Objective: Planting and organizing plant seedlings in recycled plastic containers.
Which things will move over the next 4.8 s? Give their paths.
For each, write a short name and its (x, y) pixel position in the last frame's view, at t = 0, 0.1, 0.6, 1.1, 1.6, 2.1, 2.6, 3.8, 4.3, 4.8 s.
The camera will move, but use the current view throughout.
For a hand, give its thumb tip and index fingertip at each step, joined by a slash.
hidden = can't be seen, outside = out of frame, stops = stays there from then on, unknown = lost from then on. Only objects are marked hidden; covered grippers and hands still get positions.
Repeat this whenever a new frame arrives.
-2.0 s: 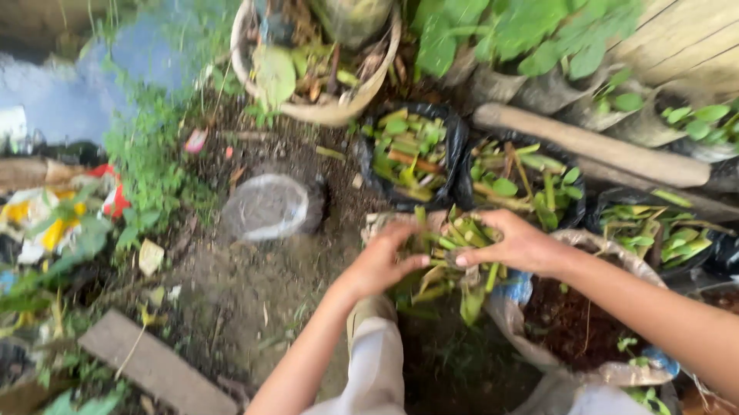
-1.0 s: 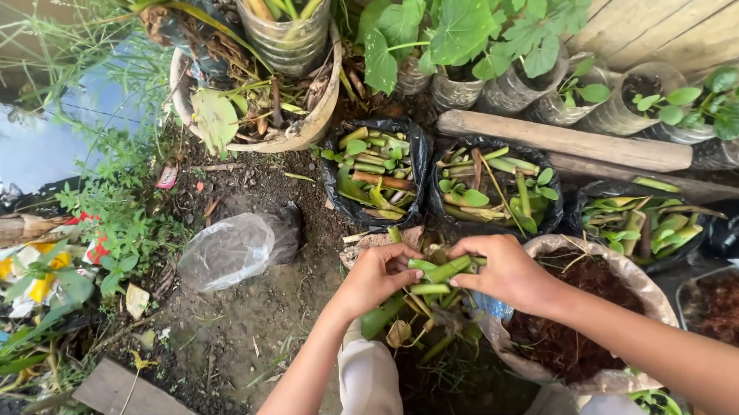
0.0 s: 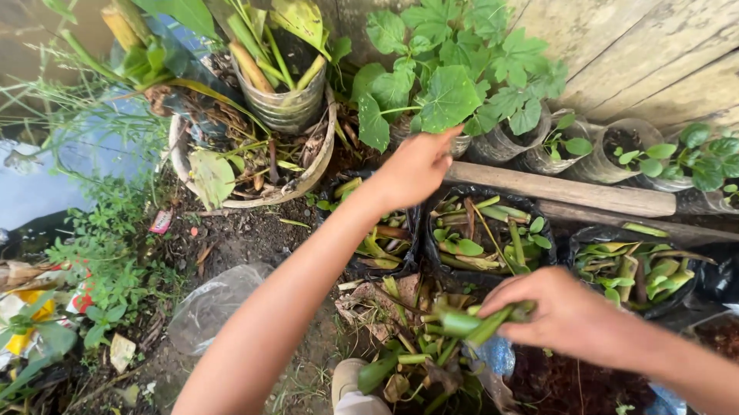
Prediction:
bunch of cut green stems: (479, 323) (496, 298) (494, 112) (483, 105) (473, 98) (474, 106) (475, 115) (466, 121) (458, 121) (458, 121)
left hand: (451, 158)/(466, 124) (456, 145)/(469, 106) (504, 27)/(495, 54) (423, 144)/(429, 141) (418, 150)/(431, 118) (420, 150)/(432, 121) (421, 150)/(429, 121) (423, 149)/(431, 117) (420, 150)/(426, 118) (420, 151)/(425, 122)
right hand: (499, 334)/(476, 311) (524, 309)/(499, 287) (495, 130)/(487, 113) (475, 125)/(474, 106) (466, 116)/(473, 99) (468, 104)/(457, 81) (495, 76)/(492, 73) (481, 109)/(485, 96) (492, 100)/(489, 95) (474, 120)/(481, 112)

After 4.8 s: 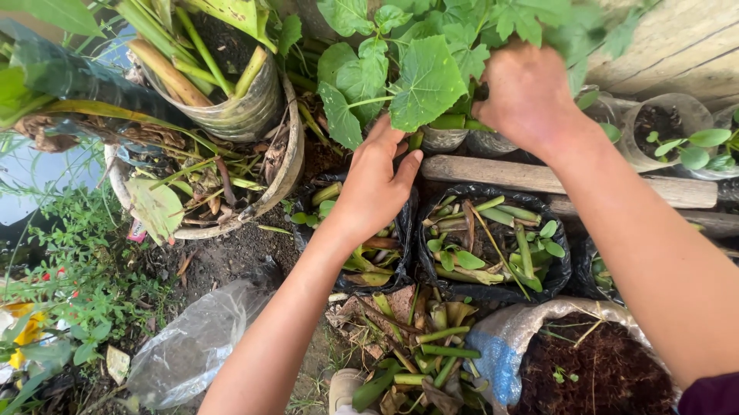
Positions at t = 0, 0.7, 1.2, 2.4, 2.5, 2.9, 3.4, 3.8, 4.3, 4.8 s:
bunch of cut green stems: (457, 121) (457, 121) (464, 122) (486, 108) (470, 133) (498, 164) (470, 130) (448, 168) (481, 175) (450, 165)
left hand: (418, 154)/(423, 118) (419, 157)/(426, 113) (415, 156)/(422, 114) (414, 164)/(418, 135) (416, 166)/(424, 139) (421, 166)/(437, 136) (435, 233)/(448, 217) (442, 261)/(447, 247) (429, 302)/(425, 301) (447, 309)/(434, 289)
right hand: (489, 105)/(498, 95) (493, 96)/(498, 94) (493, 133)/(493, 109) (495, 115)/(484, 91) (496, 133)/(481, 113) (529, 160)/(524, 144) (504, 127)/(490, 118) (475, 128)/(467, 122) (524, 162)/(517, 152) (483, 153)/(471, 141)

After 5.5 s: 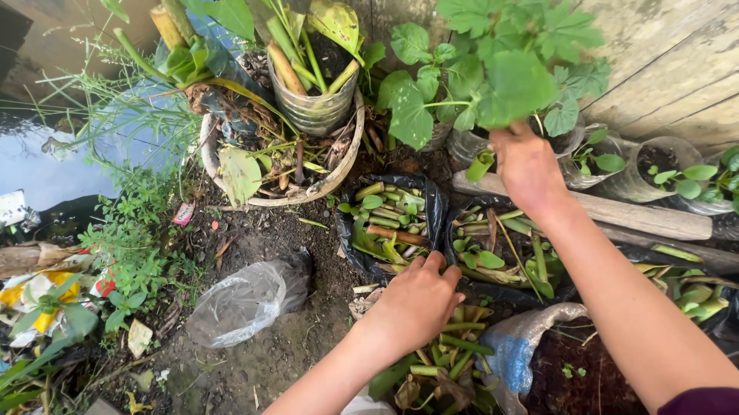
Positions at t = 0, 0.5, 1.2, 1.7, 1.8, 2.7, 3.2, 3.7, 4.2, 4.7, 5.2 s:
clear plastic bottle pot with leafy seedling: (470, 148) (507, 122) (520, 162) hidden hidden outside outside hidden hidden hidden outside
bunch of cut green stems: (480, 165) (529, 116) outside hidden hidden hidden outside hidden hidden hidden hidden
left hand: (460, 299)/(450, 278) (461, 217)/(444, 175) (542, 155)/(539, 45) unknown
right hand: (505, 149)/(494, 140) (540, 116)/(546, 114) (729, 47)/outside unknown

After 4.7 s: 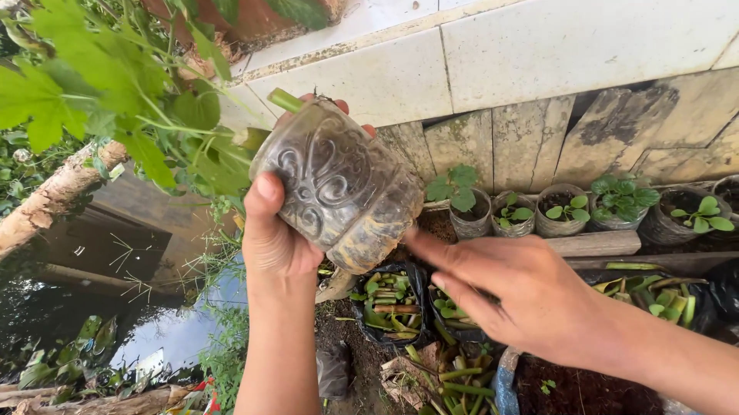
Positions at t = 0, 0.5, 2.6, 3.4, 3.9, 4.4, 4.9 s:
clear plastic bottle pot with leafy seedling: (337, 184) (362, 192) (557, 272) (434, 239) (408, 222) (360, 217) (357, 217)
large knife with yellow-green handle: hidden hidden hidden hidden (580, 357) (520, 324) (538, 325)
bunch of cut green stems: (284, 101) (317, 118) hidden (421, 174) (371, 158) (316, 154) (314, 156)
left hand: (268, 182)/(315, 102) (322, 196)/(319, 125) (560, 268)/(523, 191) (425, 221)/(409, 171) (373, 211)/(366, 167) (314, 194)/(330, 167) (305, 191)/(323, 169)
right hand: (438, 283)/(413, 232) (488, 259)/(496, 268) outside unknown

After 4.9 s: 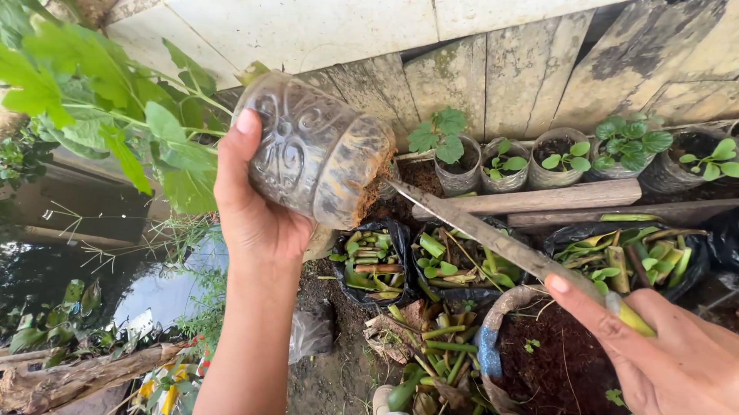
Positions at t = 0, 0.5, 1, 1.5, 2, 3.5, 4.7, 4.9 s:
clear plastic bottle pot with leafy seedling: (318, 150) (329, 149) (324, 144) (338, 137) (362, 144) (375, 152) outside outside
large knife with yellow-green handle: (531, 261) (545, 251) (530, 254) (545, 262) (554, 257) (540, 282) outside outside
bunch of cut green stems: (254, 74) (256, 70) (250, 69) (266, 78) (295, 88) (318, 107) outside outside
left hand: (245, 119)/(272, 92) (264, 123)/(287, 87) (261, 124)/(281, 88) (284, 112)/(300, 89) (314, 120)/(312, 97) (361, 132)/(328, 110) outside outside
right hand: (620, 334)/(570, 288) (625, 321)/(569, 284) (604, 324)/(578, 283) (599, 330)/(594, 288) (580, 328)/(583, 314) (559, 349)/(562, 319) outside outside

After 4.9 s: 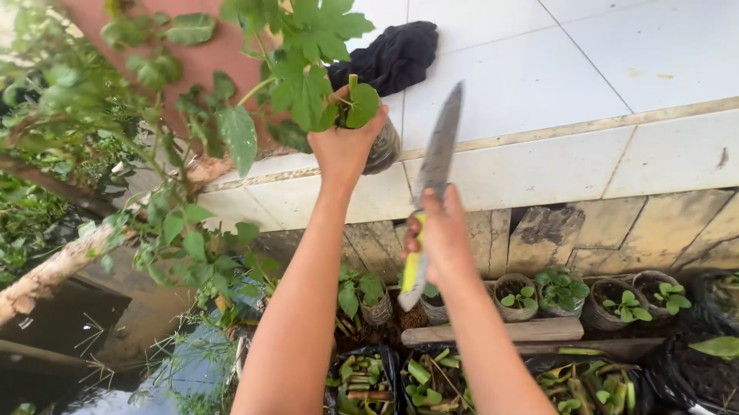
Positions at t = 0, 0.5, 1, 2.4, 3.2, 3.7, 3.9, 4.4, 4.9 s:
clear plastic bottle pot with leafy seedling: (372, 138) (373, 144) (369, 147) (370, 142) (363, 173) (304, 263) (289, 274) (322, 278) (325, 283)
large knife with yellow-green handle: (431, 190) (400, 198) (397, 202) (404, 201) (416, 184) (379, 250) (387, 260) (401, 274) (394, 293)
bunch of cut green stems: (351, 88) (357, 92) (356, 96) hidden (339, 148) (276, 230) (242, 256) (276, 262) (278, 276)
left hand: (382, 106)/(353, 86) (386, 116)/(358, 98) (383, 116)/(352, 90) (389, 119)/(363, 94) (362, 184)/(329, 126) (312, 283)/(239, 203) (291, 290)/(198, 232) (342, 308)/(261, 241) (341, 307)/(268, 256)
right hand: (423, 189)/(416, 186) (395, 200)/(392, 205) (390, 204)/(392, 211) (392, 204)/(394, 205) (373, 219)/(391, 204) (337, 314)/(352, 289) (372, 303)/(359, 294) (385, 320)/(372, 319) (384, 325)/(372, 311)

